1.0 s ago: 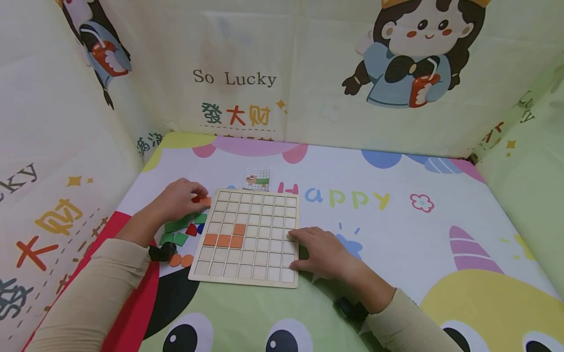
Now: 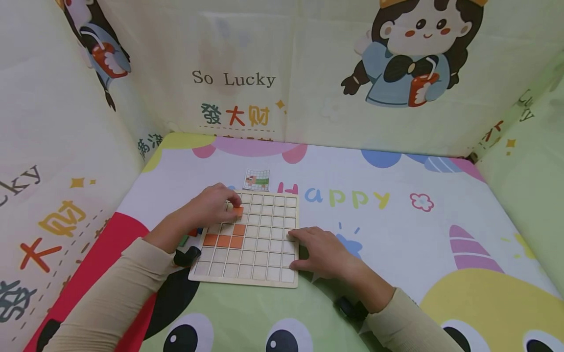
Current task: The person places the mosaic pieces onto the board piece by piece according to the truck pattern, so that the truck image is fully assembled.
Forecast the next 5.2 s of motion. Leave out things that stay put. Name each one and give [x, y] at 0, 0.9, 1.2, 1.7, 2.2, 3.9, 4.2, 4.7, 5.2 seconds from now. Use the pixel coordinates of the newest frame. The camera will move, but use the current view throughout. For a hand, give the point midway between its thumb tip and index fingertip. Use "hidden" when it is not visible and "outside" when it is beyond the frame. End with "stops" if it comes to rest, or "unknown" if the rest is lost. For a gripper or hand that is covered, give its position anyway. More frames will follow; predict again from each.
left hand: [237, 214] [243, 220] [243, 219] [243, 219] [236, 211] [195, 198] [195, 199] stops

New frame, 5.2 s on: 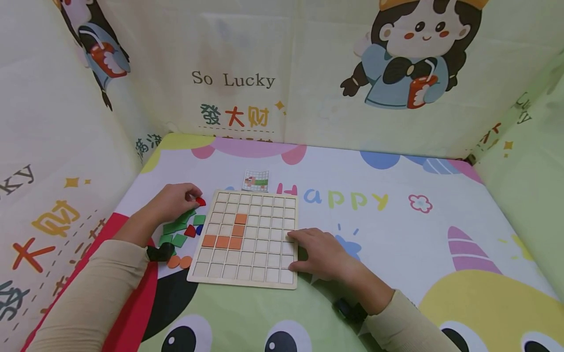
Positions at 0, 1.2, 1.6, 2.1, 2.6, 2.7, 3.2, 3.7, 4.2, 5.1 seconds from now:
red quarter-circle tile: [201, 201] [202, 201] [202, 202] [204, 212] [210, 220] [210, 221] [212, 225] stops
left hand: [197, 202] [199, 204] [200, 205] [204, 216] [208, 225] [209, 226] [211, 230] stops

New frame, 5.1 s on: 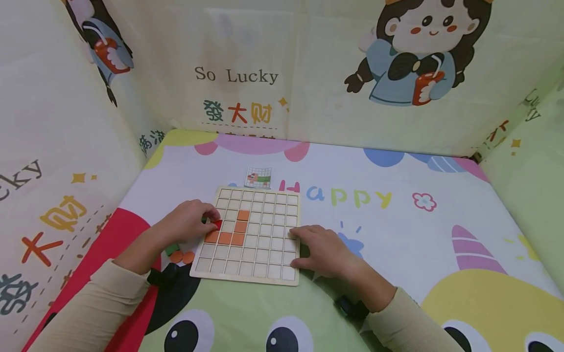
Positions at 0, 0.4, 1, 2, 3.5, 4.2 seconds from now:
red quarter-circle tile: [193, 227] [193, 227] [193, 227] [193, 227] [198, 230] [206, 218]
left hand: [216, 227] [212, 223] [195, 231] [190, 230] [197, 236] [205, 223]

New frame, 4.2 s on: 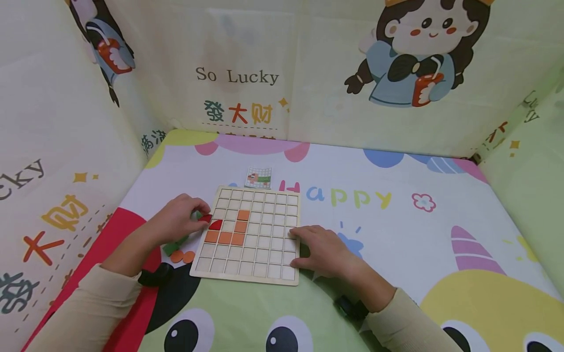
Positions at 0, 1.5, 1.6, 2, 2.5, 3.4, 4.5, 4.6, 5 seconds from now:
red quarter-circle tile: [206, 218] [232, 213] stops
left hand: [205, 223] [231, 215] [231, 215] [231, 216] [223, 213] [200, 225] stops

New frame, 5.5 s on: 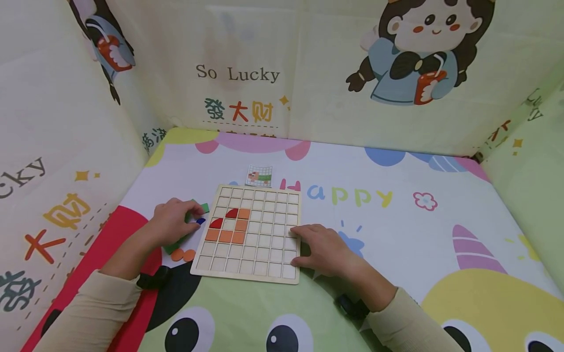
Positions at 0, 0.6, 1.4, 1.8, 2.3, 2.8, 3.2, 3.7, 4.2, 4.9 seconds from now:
dark blue semicircle tile: [200, 221] [202, 220] [202, 220] [206, 217] [223, 219] [231, 223] stops
left hand: [199, 224] [200, 222] [199, 223] [202, 221] [221, 223] [228, 227] stops

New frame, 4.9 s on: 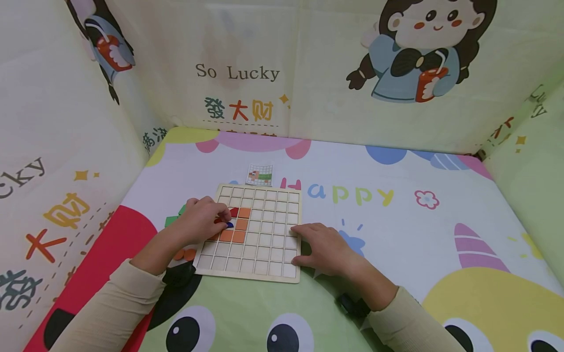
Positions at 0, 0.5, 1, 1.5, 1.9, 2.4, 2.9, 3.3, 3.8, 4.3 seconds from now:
left hand: [226, 227] [224, 227] [205, 222] [187, 229] [180, 226] [182, 217] stops

